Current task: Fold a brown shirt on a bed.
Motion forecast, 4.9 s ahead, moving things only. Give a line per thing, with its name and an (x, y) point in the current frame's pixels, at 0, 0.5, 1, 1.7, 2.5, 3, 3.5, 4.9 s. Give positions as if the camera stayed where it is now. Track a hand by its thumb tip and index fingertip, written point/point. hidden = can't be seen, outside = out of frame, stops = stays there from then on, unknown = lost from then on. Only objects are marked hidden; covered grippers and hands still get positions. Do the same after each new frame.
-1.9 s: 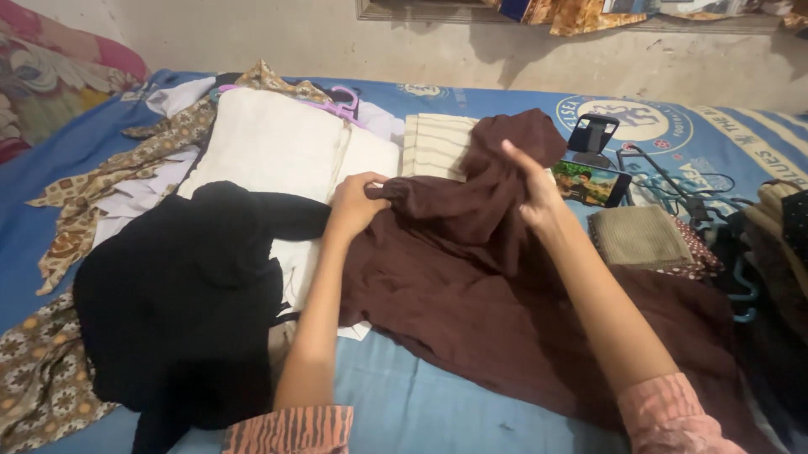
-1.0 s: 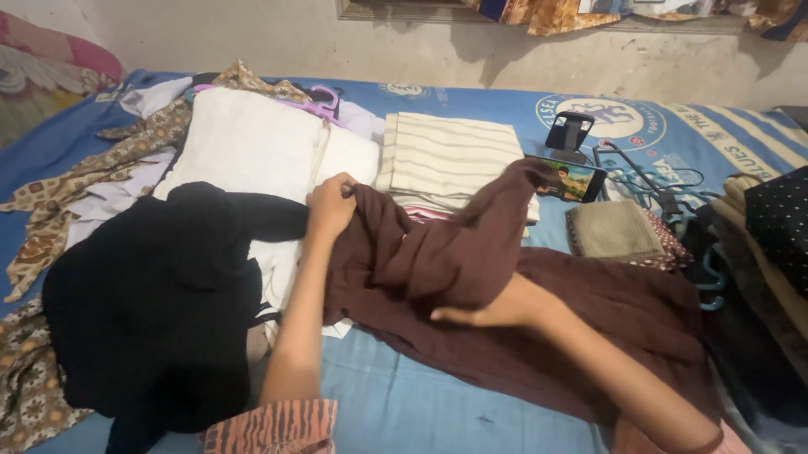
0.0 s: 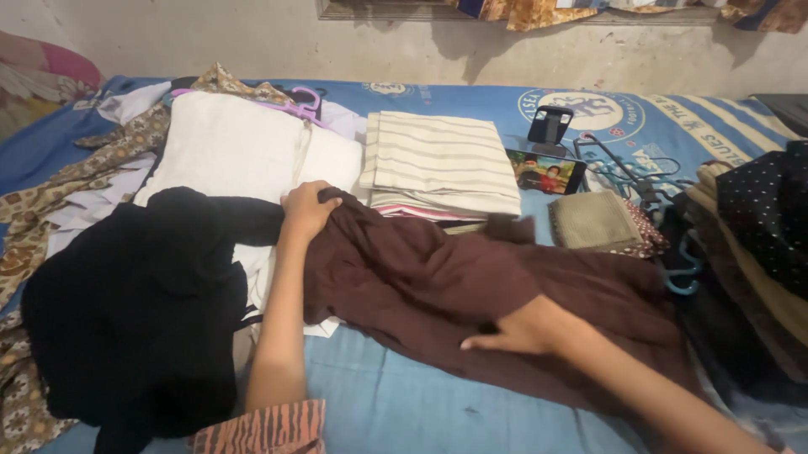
brown shirt: (473, 296) (468, 302) (440, 306) (456, 291) (457, 299) (457, 297) (456, 306) (458, 305)
left hand: (340, 200)/(334, 194) (335, 199)/(330, 193) (328, 194)/(326, 188) (318, 190)/(315, 183) (368, 209)/(349, 205) (361, 203)/(341, 201) (432, 229)/(415, 213) (491, 276)/(485, 252)
right hand: (466, 344)/(458, 284) (467, 333)/(441, 306) (484, 295)/(465, 276) (519, 227)/(531, 224) (545, 248)/(559, 244) (616, 242)/(618, 234) (601, 239)/(606, 223) (619, 258)/(629, 246)

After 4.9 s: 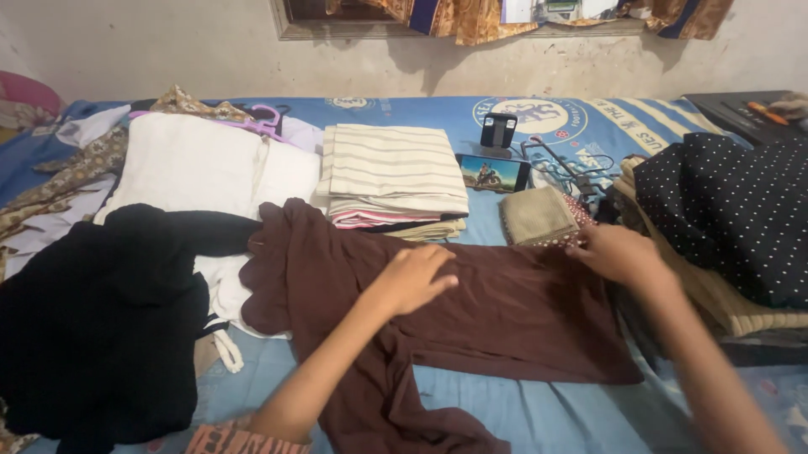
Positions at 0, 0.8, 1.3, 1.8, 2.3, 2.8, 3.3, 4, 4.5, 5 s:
brown shirt: (423, 318) (426, 322) (420, 313) (428, 309) (418, 302) (419, 303) (422, 305) (420, 301) (420, 299) (423, 308)
left hand: (452, 286)/(447, 264) (462, 318)/(460, 268) (284, 214)/(269, 201) (262, 209)/(259, 190) (265, 210)/(267, 199) (291, 200)/(281, 193) (281, 248)/(274, 230) (295, 187)/(274, 205) (284, 204)/(286, 209) (290, 203)/(277, 204)
right hand: (571, 261)/(581, 250) (584, 228)/(599, 234) (567, 235)/(584, 229) (395, 250)/(409, 239) (403, 223)/(416, 224) (405, 225)/(419, 226) (405, 229)/(420, 227) (407, 218)/(422, 222) (409, 225)/(426, 228) (391, 244)/(400, 236)

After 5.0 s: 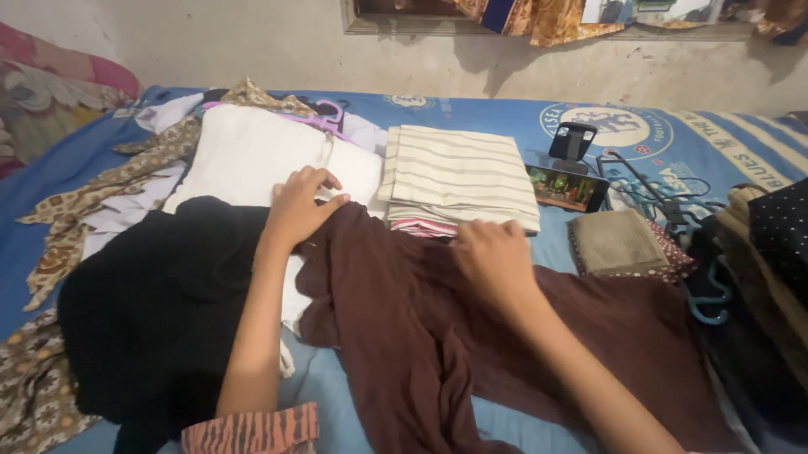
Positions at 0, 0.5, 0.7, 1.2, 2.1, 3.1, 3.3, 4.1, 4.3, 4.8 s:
brown shirt: (480, 322) (493, 329) (499, 331) (498, 331) (484, 326) (492, 314) (492, 312) (493, 323) (487, 314) (493, 328)
left hand: (348, 197)/(334, 197) (316, 256)/(322, 271) (340, 284)/(339, 273) (321, 300)/(320, 298) (321, 297)/(317, 293) (319, 282)/(302, 281) (317, 281)/(283, 293) (338, 227)/(319, 228) (360, 217)/(357, 220) (345, 209)/(335, 221)
right hand: (452, 250)/(462, 242) (340, 297)/(342, 292) (361, 265)/(363, 269) (350, 304)/(358, 294) (495, 342)/(467, 331) (377, 279)/(388, 270) (366, 298)/(365, 269) (433, 269)/(446, 224) (490, 247)/(516, 215) (416, 375)/(419, 356)

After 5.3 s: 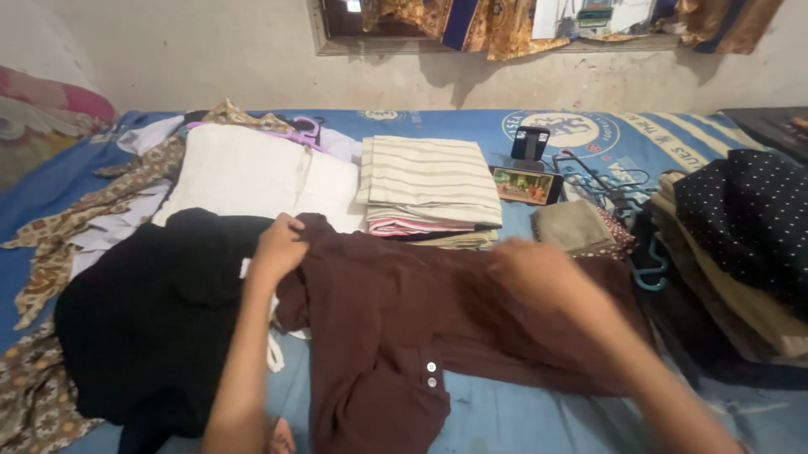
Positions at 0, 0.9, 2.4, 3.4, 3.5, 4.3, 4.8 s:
brown shirt: (442, 315) (437, 297) (438, 307) (438, 313) (445, 320) (460, 325) (471, 308)
left hand: (302, 238)/(295, 222) (529, 345)/(528, 324) (485, 346)/(471, 337) (456, 277)/(450, 262) (420, 249)/(418, 244) (347, 236)/(353, 247) (356, 247)/(349, 236)
right hand: (502, 274)/(499, 265) (554, 336)/(559, 316) (659, 374)/(636, 361) (558, 295)/(577, 260) (545, 313)/(549, 285) (475, 421)/(421, 374) (593, 301)/(597, 285)

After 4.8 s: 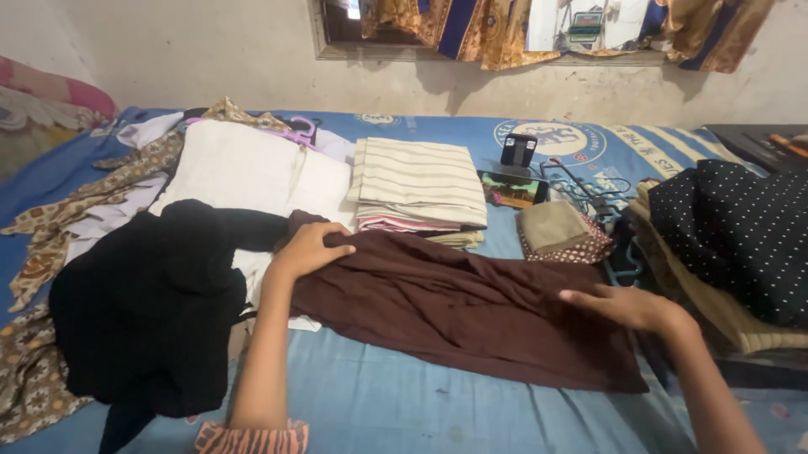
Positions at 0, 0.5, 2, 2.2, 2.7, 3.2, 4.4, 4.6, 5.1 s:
orange spray bottle: hidden hidden hidden hidden hidden hidden (543, 348) (600, 310) (633, 295)
left hand: (352, 247)/(346, 237) (346, 228)/(345, 231) (328, 260)/(339, 251) (331, 245)/(336, 242) (325, 232)/(327, 231) (325, 227)/(326, 228) (472, 317)/(480, 282) (464, 303)/(471, 277) (453, 277)/(464, 260)
right hand: (577, 306)/(583, 291) (564, 312)/(562, 280) (613, 315)/(609, 304) (606, 306)/(604, 297) (644, 261)/(629, 253) (657, 209)/(629, 195) (524, 353)/(514, 315) (572, 290)/(577, 261) (626, 288)/(616, 262)

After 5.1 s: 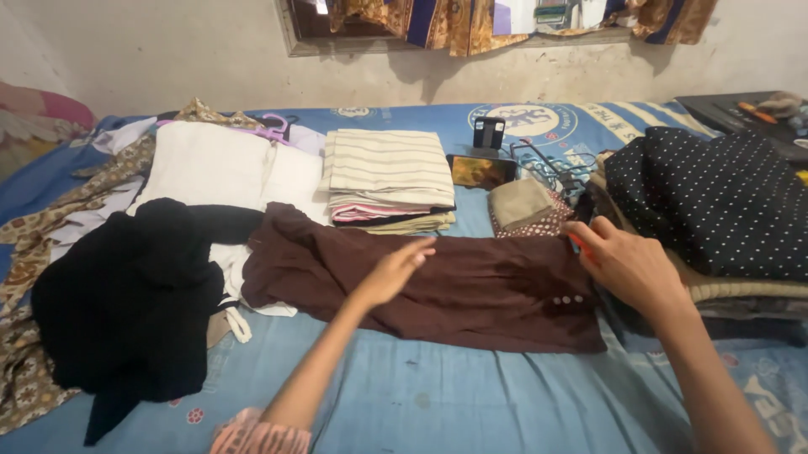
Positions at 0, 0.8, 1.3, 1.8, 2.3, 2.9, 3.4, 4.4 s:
orange spray bottle: (593, 261) (566, 270) (549, 276) (404, 210) (428, 334) (454, 384) stops
left hand: (422, 257)/(433, 241) (231, 193)/(265, 190) (180, 222)/(205, 226) (180, 229)/(207, 233) (200, 198)/(221, 202) (402, 334)/(411, 314) (420, 278)/(423, 272) (328, 264)/(328, 261)
right hand: (581, 253)/(570, 229) (551, 259)/(540, 239) (484, 259)/(471, 240) (385, 203)/(378, 184) (400, 341)/(394, 306) (560, 272)/(585, 272) (551, 282)/(575, 290) (582, 218)/(569, 220)

